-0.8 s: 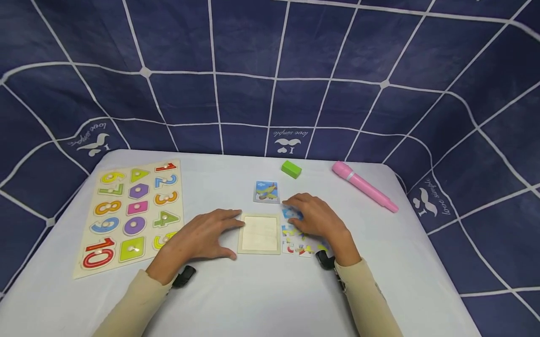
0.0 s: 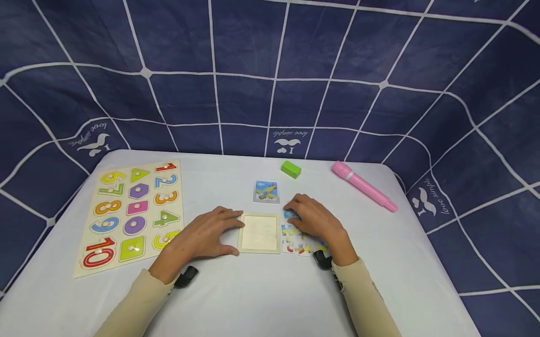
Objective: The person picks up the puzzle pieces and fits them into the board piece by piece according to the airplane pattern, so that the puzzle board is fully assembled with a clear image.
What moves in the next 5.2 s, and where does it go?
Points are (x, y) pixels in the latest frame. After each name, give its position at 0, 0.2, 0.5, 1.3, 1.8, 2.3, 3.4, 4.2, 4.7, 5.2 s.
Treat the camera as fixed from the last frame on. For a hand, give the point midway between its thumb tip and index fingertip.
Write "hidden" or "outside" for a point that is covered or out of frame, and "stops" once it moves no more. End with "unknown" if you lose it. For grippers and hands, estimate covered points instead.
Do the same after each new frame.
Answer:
blue sky corner puzzle piece: (289, 214) (289, 214) (289, 214) (278, 213) (268, 214) (260, 218) (251, 221) stops
right hand: (284, 217) (285, 217) (285, 217) (273, 216) (263, 217) (254, 222) (244, 224) (243, 224) (255, 222) (270, 218)

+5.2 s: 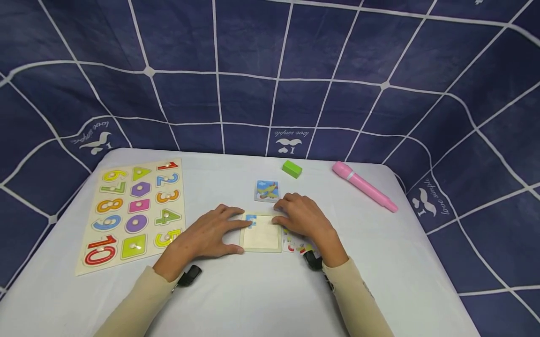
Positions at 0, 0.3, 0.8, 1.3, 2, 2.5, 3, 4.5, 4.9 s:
blue sky edge puzzle piece: hidden hidden hidden (304, 213) (305, 214) (305, 215) (298, 214) (274, 220) (270, 221)
right hand: (271, 217) (277, 216) (288, 214) (295, 216) (302, 217) (301, 218) (297, 217) (272, 223) (267, 224)

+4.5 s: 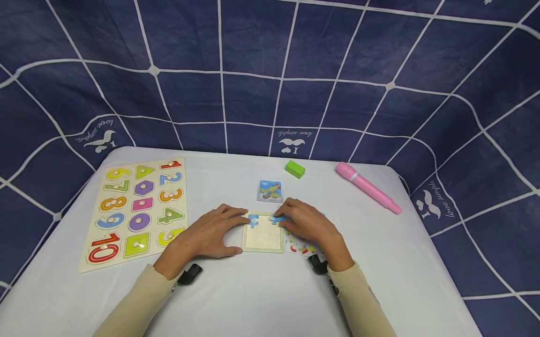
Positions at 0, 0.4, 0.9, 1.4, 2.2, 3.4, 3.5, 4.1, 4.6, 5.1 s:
blue sky edge puzzle piece: (277, 220) (273, 221) (266, 222) stops
right hand: (275, 223) (270, 224) (265, 226) (262, 226) (259, 225) (276, 219) (278, 219) (286, 217) (293, 218) (298, 218)

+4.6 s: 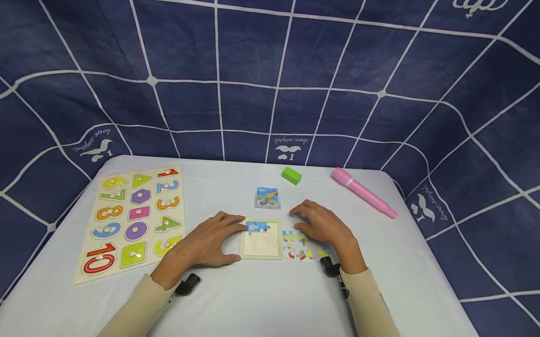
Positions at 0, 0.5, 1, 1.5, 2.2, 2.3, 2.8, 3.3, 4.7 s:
blue, red and yellow corner puzzle piece: hidden hidden hidden (318, 221) (317, 222) (317, 222) (316, 222) (310, 222) (287, 224)
right hand: (291, 223) (296, 223) (301, 223) (309, 225) (314, 226) (314, 226) (313, 226) (308, 225) (284, 228)

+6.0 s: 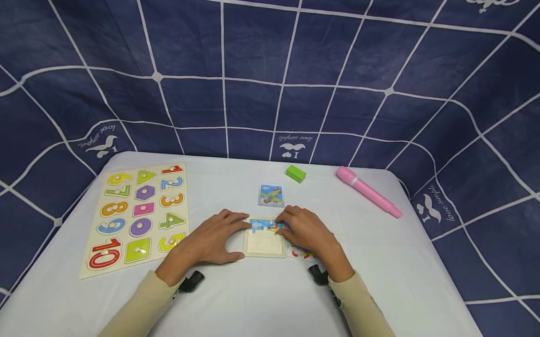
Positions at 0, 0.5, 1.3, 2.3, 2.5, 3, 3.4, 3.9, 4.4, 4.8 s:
right hand: (274, 230) (273, 230) (273, 231) (284, 228) (285, 229) (287, 232) (291, 236) (291, 237) (289, 236) (281, 235)

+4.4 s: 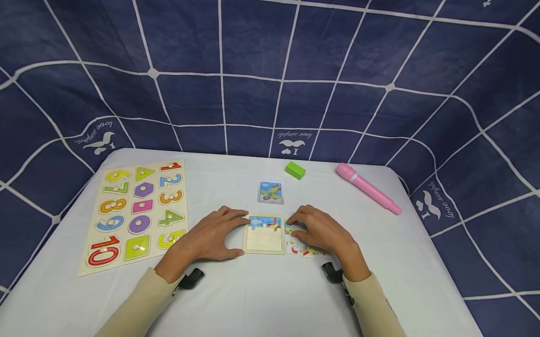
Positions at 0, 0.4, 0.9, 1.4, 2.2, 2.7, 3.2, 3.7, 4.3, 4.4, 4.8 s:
blue and yellow edge puzzle piece: (290, 229) (284, 229) (275, 230) (267, 232) (257, 234) stops
right hand: (288, 233) (281, 233) (272, 232) (263, 234) (253, 236) (250, 236) (249, 237) (249, 237) (268, 232) (272, 232) (285, 233)

